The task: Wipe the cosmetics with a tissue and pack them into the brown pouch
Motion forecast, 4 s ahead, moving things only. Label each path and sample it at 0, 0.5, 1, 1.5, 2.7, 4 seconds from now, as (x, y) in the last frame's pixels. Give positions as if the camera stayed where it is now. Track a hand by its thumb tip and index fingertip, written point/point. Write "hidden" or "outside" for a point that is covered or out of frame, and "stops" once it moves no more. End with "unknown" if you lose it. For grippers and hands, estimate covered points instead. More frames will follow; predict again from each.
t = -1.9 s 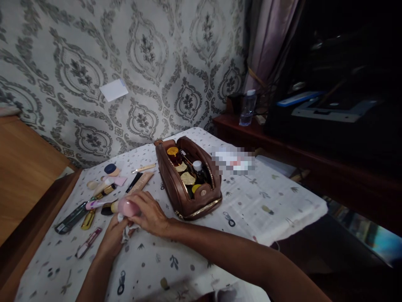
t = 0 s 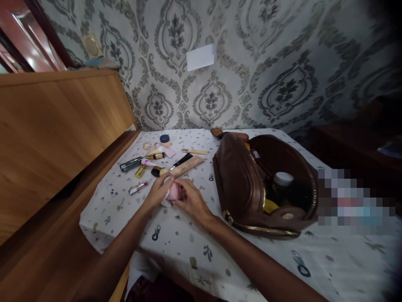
pink cosmetic container: (174, 192) (174, 193) (175, 192) (170, 196) (181, 195) (166, 204)
white tissue: (167, 194) (169, 191) (167, 189) (166, 186) hidden (160, 199)
left hand: (173, 176)/(176, 180) (173, 179)/(175, 179) (172, 176)/(174, 180) (176, 179)/(175, 181) (177, 185)/(180, 182) (172, 186)/(165, 192)
right hand: (172, 200)/(172, 180) (169, 201)/(172, 185) (170, 201)/(172, 183) (168, 208)/(170, 188) (171, 203)/(173, 194) (170, 215)/(167, 196)

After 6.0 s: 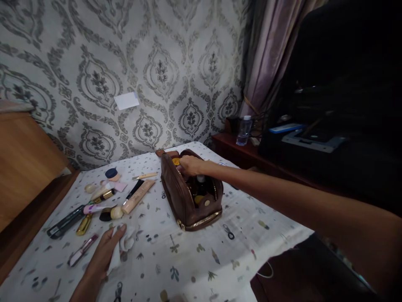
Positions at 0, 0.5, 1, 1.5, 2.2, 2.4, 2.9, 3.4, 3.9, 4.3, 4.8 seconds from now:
white tissue: hidden (124, 244) (113, 228) (105, 216) (114, 172) (109, 166) (119, 223) (115, 239) (134, 222) (135, 222) (122, 226)
peach bottle with navy cap: (112, 174) (112, 174) (112, 174) (112, 174) (112, 168) (112, 167) (132, 217) (135, 217) (142, 215) (139, 213) (130, 215)
right hand: (179, 172)/(181, 172) (177, 168)/(181, 169) (149, 176)/(148, 182) (129, 205)/(133, 213) (133, 209)/(138, 218) (133, 208)/(138, 215) (129, 229)/(129, 211) (132, 229)/(133, 210) (136, 225)/(133, 211) (138, 221)/(132, 211) (126, 228)/(127, 213)

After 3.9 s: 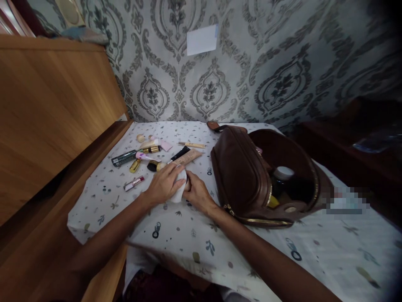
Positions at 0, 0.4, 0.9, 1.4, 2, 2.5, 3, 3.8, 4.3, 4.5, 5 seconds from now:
white tissue: (180, 185) (179, 185) (171, 184) (169, 183) (173, 185) (168, 178) (173, 181) (168, 173) (175, 181) (171, 178) (164, 169)
peach bottle with navy cap: (187, 181) (185, 179) (181, 178) (181, 179) (182, 183) (174, 186) (182, 175) (178, 183) (183, 176) (181, 175) (174, 182)
left hand: (184, 178)/(185, 168) (186, 184)/(178, 171) (178, 181)/(174, 173) (172, 180)/(175, 171) (179, 180)/(178, 175) (173, 164)/(171, 178) (174, 172)/(178, 171) (173, 168)/(175, 177) (186, 192)/(179, 172) (182, 188)/(178, 171) (174, 169)/(175, 176)
right hand: (180, 188)/(178, 174) (183, 185)/(179, 174) (177, 188)/(177, 174) (184, 176)/(182, 176) (178, 191)/(177, 175) (173, 195)/(171, 175) (177, 183)/(181, 171) (183, 175)/(179, 172) (190, 167)/(177, 174) (187, 171)/(179, 174) (172, 192)/(178, 173)

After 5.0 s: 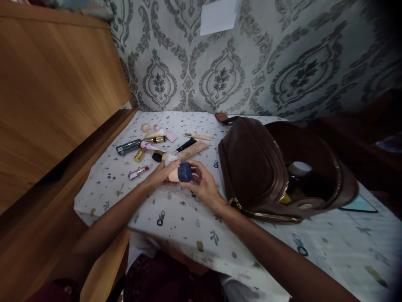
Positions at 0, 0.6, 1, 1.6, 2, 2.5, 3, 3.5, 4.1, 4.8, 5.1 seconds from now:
white tissue: (170, 159) (172, 160) (169, 162) (179, 168) (177, 173) (186, 175) (186, 176) (186, 176) (185, 175) (184, 174) (183, 169)
peach bottle with navy cap: (180, 173) (180, 174) (177, 174) (192, 165) (196, 166) (395, 113) (294, 156) (288, 158) stops
left hand: (181, 160)/(181, 167) (182, 163)/(180, 170) (177, 152)/(177, 169) (187, 173)/(185, 155) (187, 176)/(187, 176) (193, 177)/(185, 180) (196, 177)/(186, 179) (196, 176)/(184, 181) (195, 174)/(185, 176) (195, 174)/(186, 174) (189, 174)/(187, 169)
right hand: (179, 182)/(185, 164) (179, 181)/(183, 166) (178, 185)/(181, 166) (195, 162)/(193, 165) (189, 174)/(197, 157) (364, 132)/(395, 97) (284, 167)/(277, 146) (280, 169)/(272, 146) (285, 169)/(273, 147) (284, 170)/(273, 149) (290, 144)/(277, 140)

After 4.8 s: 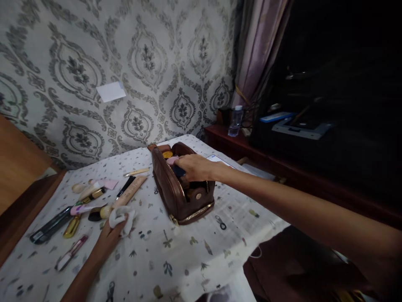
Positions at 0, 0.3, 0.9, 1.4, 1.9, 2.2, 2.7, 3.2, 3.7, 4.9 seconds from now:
white tissue: (122, 220) (122, 215) (114, 224) (119, 215) (88, 208) (61, 200) (76, 214) (93, 231) (108, 228) (111, 231)
small black cosmetic jar: (95, 216) (95, 216) (95, 216) (95, 216) (95, 216) (95, 216) (96, 215) (106, 226) (129, 226) (124, 225)
left hand: (130, 215)/(127, 218) (127, 217)/(128, 212) (119, 223)/(119, 224) (122, 212)/(129, 213) (92, 204)/(96, 202) (63, 201)/(71, 196) (97, 214)/(99, 207) (109, 227)/(107, 221) (106, 226)/(108, 218) (112, 220)/(117, 228)
right hand: (181, 179)/(172, 166) (166, 165)/(162, 164) (112, 234)/(124, 240) (121, 220)/(123, 230) (121, 227)/(117, 230) (122, 227)/(118, 232) (122, 228)/(118, 232) (122, 233)/(113, 214) (123, 237)/(123, 221) (115, 240)/(118, 221)

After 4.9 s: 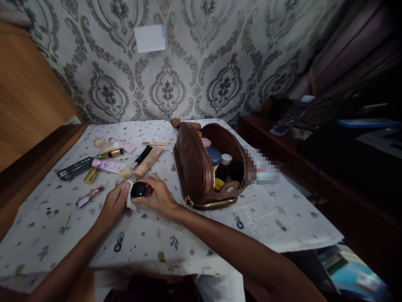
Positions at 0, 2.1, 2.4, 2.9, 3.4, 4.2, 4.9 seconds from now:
small black cosmetic jar: (139, 190) (141, 187) (138, 189) (137, 200) (135, 197) (128, 203) (132, 203)
left hand: (130, 183)/(133, 191) (131, 187)/(132, 182) (131, 188)/(130, 175) (135, 190)/(143, 185) (133, 186)/(136, 182) (123, 181)/(129, 193) (129, 184)/(129, 194)
right hand: (129, 201)/(134, 185) (137, 194)/(133, 179) (133, 200)/(134, 184) (131, 212)/(130, 197) (131, 208)/(133, 189) (129, 210)/(127, 195) (130, 212)/(126, 197)

